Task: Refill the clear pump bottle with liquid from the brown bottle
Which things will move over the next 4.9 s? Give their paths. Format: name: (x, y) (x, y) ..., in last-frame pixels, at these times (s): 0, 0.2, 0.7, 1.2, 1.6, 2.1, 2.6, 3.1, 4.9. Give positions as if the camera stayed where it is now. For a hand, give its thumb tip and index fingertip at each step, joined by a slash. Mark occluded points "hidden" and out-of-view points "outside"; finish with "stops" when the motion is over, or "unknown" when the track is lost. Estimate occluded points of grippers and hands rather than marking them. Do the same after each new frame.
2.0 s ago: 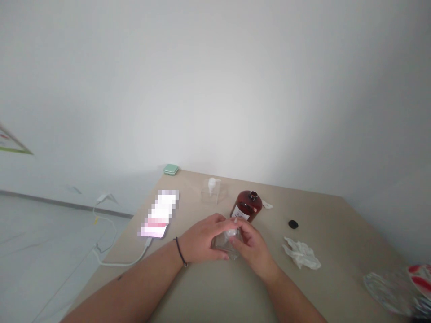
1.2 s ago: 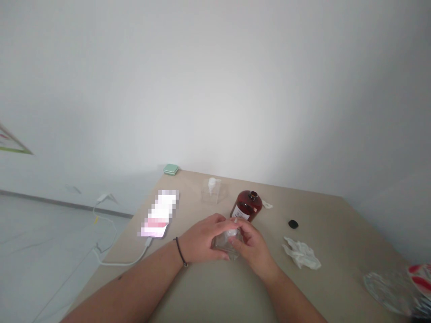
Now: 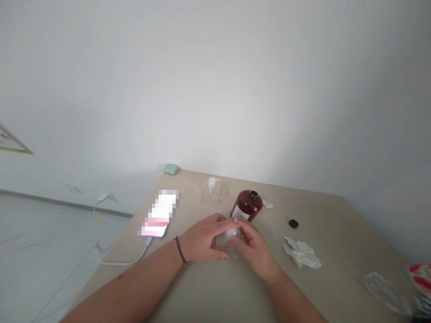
clear plastic pump bottle: (227, 244) (227, 244) (227, 244) (227, 244) (227, 244) (227, 244) (227, 243) (227, 234) (231, 263)
white pump cap: (232, 231) (232, 231) (232, 231) (232, 231) (232, 231) (231, 231) (232, 231) (234, 224) (240, 244)
left hand: (232, 263)/(240, 224) (231, 263)/(241, 224) (231, 263)/(240, 224) (231, 263)/(240, 224) (232, 263)/(241, 225) (231, 262)/(240, 225) (232, 262)/(240, 225) (231, 255)/(233, 212) (231, 285)/(232, 224)

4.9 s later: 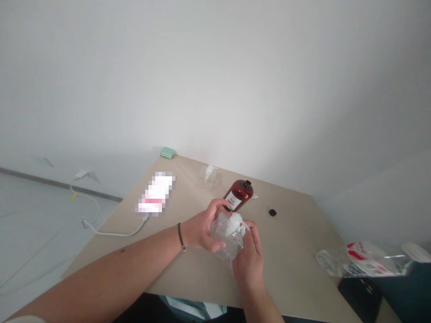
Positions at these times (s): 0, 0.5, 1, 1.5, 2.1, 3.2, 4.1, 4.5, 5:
clear plastic pump bottle: (227, 236) (228, 220) (228, 220) (229, 232) (230, 230) (225, 221) (222, 216) (219, 214) (219, 226)
white pump cap: (236, 222) (238, 210) (239, 212) (246, 225) (248, 223) (227, 207) (226, 199) (223, 199) (222, 210)
crumpled white tissue: hidden (241, 222) (244, 231) (246, 241) (239, 242) (237, 225) (233, 225) (230, 224) (232, 230)
left hand: (226, 252)/(229, 205) (235, 244)/(231, 208) (230, 242)/(226, 210) (230, 252)/(234, 217) (225, 218)/(231, 218) (224, 221)/(227, 202) (231, 230)/(224, 200) (227, 223)/(219, 202) (219, 226)/(219, 203)

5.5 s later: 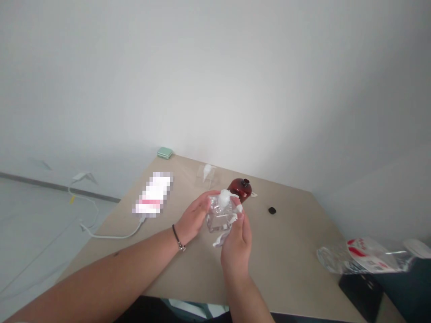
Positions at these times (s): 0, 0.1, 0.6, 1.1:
clear plastic pump bottle: (220, 214) (220, 213) (221, 221) (224, 223)
white pump cap: (224, 197) (224, 198) (227, 209) (233, 207)
crumpled white tissue: (230, 223) (230, 224) (236, 228) (237, 232)
left hand: (213, 200)/(220, 195) (219, 224)/(219, 196) (227, 240)/(222, 205) (225, 229)/(223, 201)
right hand: (240, 211)/(234, 199) (240, 212)/(235, 199) (237, 204)/(230, 193) (246, 213)/(243, 201)

